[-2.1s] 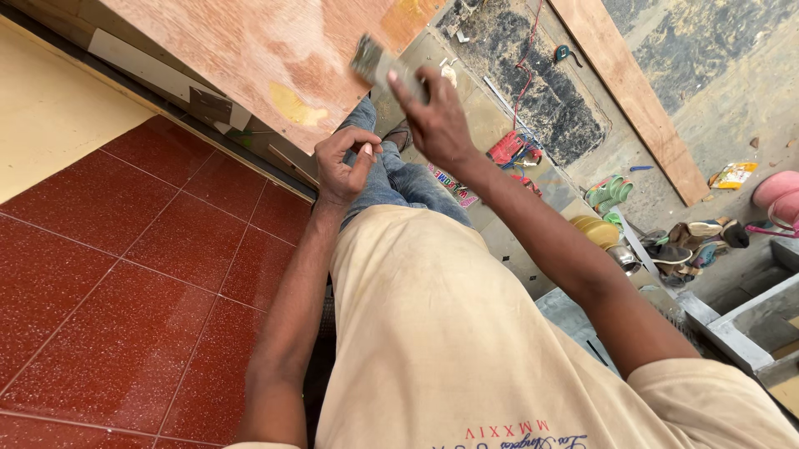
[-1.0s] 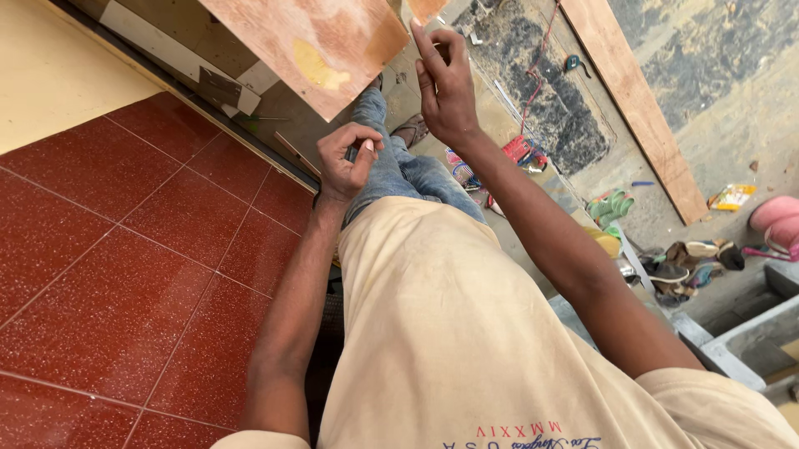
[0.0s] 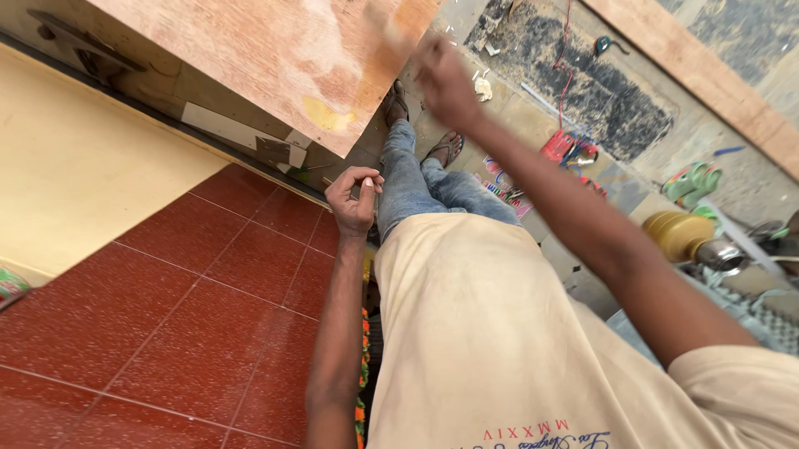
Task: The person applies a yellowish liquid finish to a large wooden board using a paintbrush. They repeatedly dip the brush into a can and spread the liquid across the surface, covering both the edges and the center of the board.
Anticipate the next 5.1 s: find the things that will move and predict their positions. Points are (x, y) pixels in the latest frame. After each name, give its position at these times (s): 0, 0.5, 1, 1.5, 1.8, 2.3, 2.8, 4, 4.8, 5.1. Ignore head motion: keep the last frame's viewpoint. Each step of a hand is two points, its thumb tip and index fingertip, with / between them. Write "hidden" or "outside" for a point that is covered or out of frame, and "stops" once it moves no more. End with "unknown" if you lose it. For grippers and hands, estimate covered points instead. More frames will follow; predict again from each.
flat spreader strip with yellow-coated tip: (399, 37) (399, 26) (398, 16) outside (371, 71) (363, 81) (353, 108) (397, 161) (351, 160) (371, 136)
left hand: (368, 176)/(376, 172) (363, 168)/(371, 166) (362, 152)/(371, 148) (360, 147)/(368, 143) (364, 147)/(372, 144) (358, 171)/(366, 166) (346, 213)/(353, 207) (251, 178)/(258, 172) (266, 196)/(273, 189) (268, 199)/(275, 193)
right hand: (419, 80)/(398, 58) (459, 3)/(460, 6) (433, 38)/(425, 25) (448, 19)/(440, 5) (394, 97)/(376, 72) (386, 116)/(370, 89) (378, 137)/(362, 113) (406, 161)/(401, 162) (387, 177)/(355, 160) (401, 153)/(371, 135)

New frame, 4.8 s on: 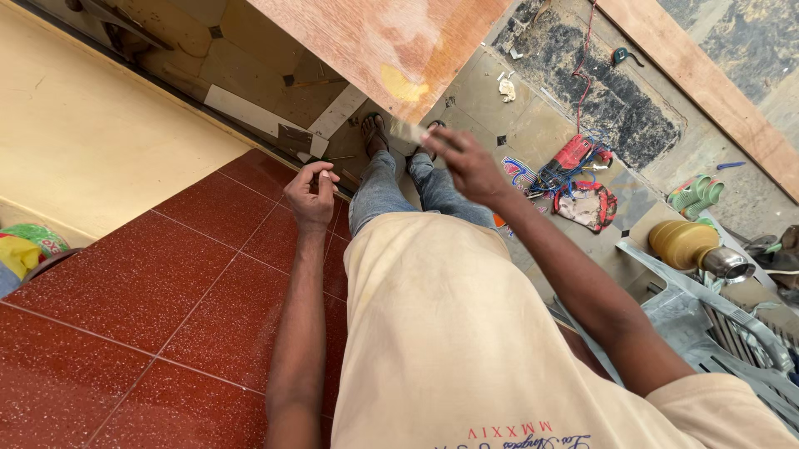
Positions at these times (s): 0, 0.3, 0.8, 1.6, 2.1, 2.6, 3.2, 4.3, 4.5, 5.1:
flat spreader strip with yellow-coated tip: (418, 136) (436, 116) (443, 101) (468, 128) (450, 82) (412, 138) (456, 82) (415, 141) (435, 126) (667, 34)
left hand: (324, 169)/(331, 163) (325, 173)/(332, 168) (321, 168)/(329, 164) (326, 174)/(332, 167) (326, 174)/(332, 167) (324, 173)/(331, 166) (325, 173)/(331, 168) (315, 164)/(323, 159) (318, 165)/(324, 160) (331, 234)/(331, 234)
right hand: (450, 157)/(424, 136) (462, 135)/(438, 113) (468, 131)/(443, 105) (476, 126)/(459, 116) (476, 112)/(457, 85) (449, 160)/(421, 135) (481, 109)/(460, 85) (442, 168)/(422, 141) (453, 155)/(444, 122) (651, 63)/(651, 34)

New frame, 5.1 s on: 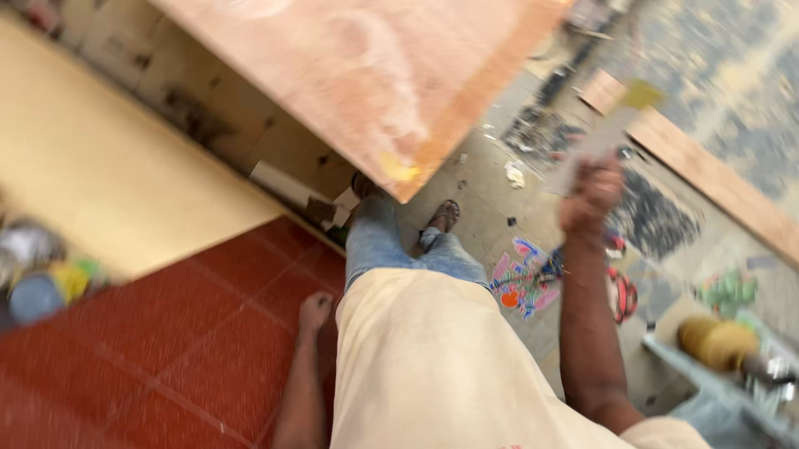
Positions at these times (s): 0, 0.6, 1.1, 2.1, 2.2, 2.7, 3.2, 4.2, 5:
flat spreader strip with yellow-coated tip: (605, 135) (687, 82) (530, 126) outside outside outside outside outside outside
left hand: (332, 291)/(333, 291) (219, 156)/(222, 151) outside outside outside outside outside outside outside
right hand: (594, 156)/(595, 134) (691, 74)/(693, 64) (548, 98)/(566, 89) outside outside outside outside outside outside

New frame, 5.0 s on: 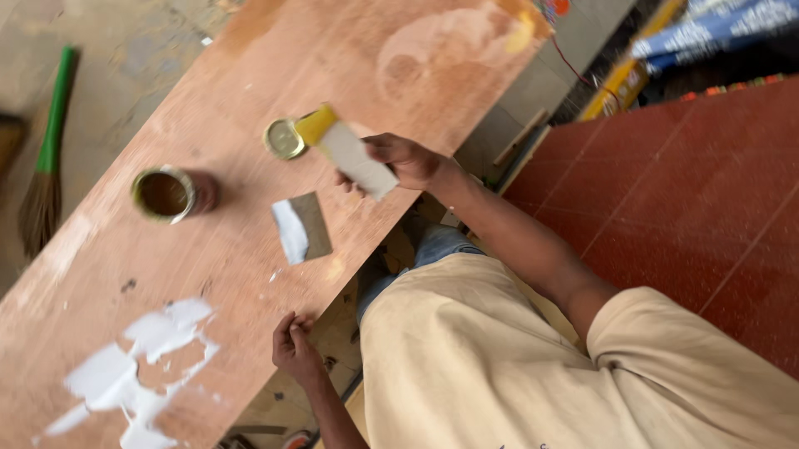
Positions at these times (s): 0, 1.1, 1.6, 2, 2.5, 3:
flat spreader strip with yellow-coated tip: (346, 151) (589, 100) (549, 117) (529, 140) (505, 169) (484, 194)
left hand: (293, 326)/(293, 315) (352, 232)/(360, 226) (343, 235)/(352, 228) (335, 236)/(344, 230) (325, 237)/(335, 231) (323, 239)/(332, 233)
right hand: (369, 145)/(340, 159) (580, 112)/(595, 89) (541, 143)/(555, 120) (519, 165)/(532, 140) (515, 177)/(509, 163) (495, 198)/(482, 198)

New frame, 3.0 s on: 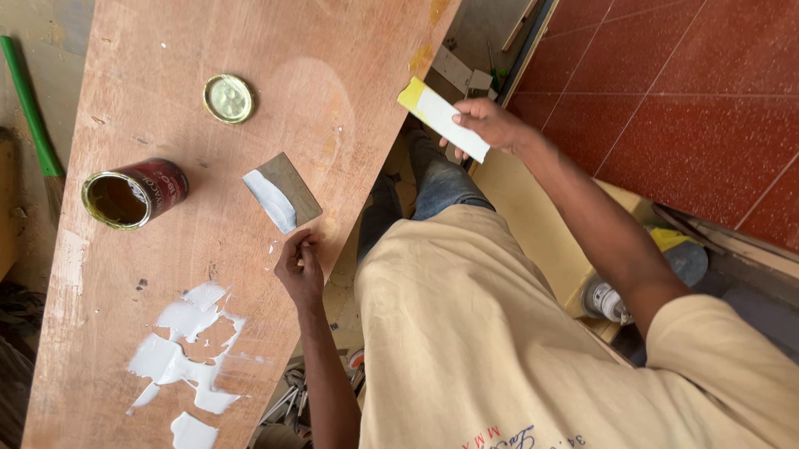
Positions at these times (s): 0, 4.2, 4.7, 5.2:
left hand: (303, 245)/(309, 235) (343, 190)/(349, 179) stops

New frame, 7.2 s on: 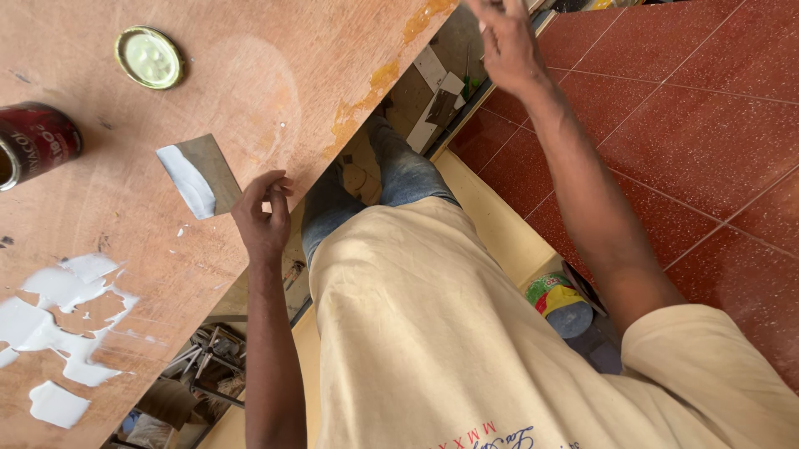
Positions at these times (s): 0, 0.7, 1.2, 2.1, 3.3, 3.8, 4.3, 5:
flat spreader strip with yellow-coated tip: (481, 4) (454, 31) (436, 49) (390, 79) (338, 125) (339, 115) (317, 171) (310, 165)
left hand: (274, 187)/(283, 174) (251, 200)/(260, 187) (237, 210)/(246, 201) (223, 224)/(233, 213) (233, 242)/(240, 232) (240, 254)/(248, 244) (202, 267)/(211, 256) (183, 267)/(194, 257)
right hand: (485, 27)/(469, 5) (490, 19)/(486, 28) (456, 63)/(426, 41) (409, 104)/(395, 80) (367, 138)/(340, 124) (370, 140)/(348, 118) (342, 191)/(321, 179) (343, 191)/(318, 171)

